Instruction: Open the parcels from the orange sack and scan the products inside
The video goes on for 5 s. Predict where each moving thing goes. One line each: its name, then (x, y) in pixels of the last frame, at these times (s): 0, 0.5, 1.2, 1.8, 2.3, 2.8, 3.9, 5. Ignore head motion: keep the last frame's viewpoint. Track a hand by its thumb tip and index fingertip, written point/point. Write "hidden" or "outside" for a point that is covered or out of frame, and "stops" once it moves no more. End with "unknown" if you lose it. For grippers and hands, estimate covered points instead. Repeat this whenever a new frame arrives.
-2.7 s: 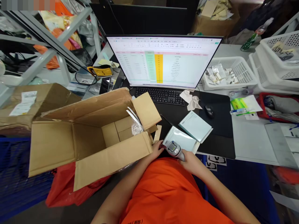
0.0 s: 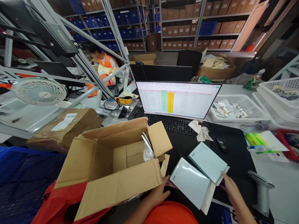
flat pale blue product box: (208, 162) (208, 161) (211, 160) (215, 160) (194, 182) stops
right hand: (220, 171)/(221, 172) (212, 166)/(214, 168) unknown

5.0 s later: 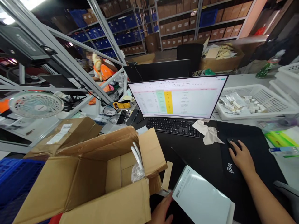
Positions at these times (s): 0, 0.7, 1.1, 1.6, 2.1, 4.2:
left hand: (168, 222)/(175, 194) (169, 220)/(175, 196) (169, 220)/(176, 195) (169, 221)/(176, 195) (174, 216)/(168, 187) outside

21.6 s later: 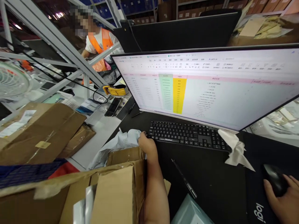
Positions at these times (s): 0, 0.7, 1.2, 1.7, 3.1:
left hand: (146, 139)/(146, 131) (162, 139)/(162, 133) stops

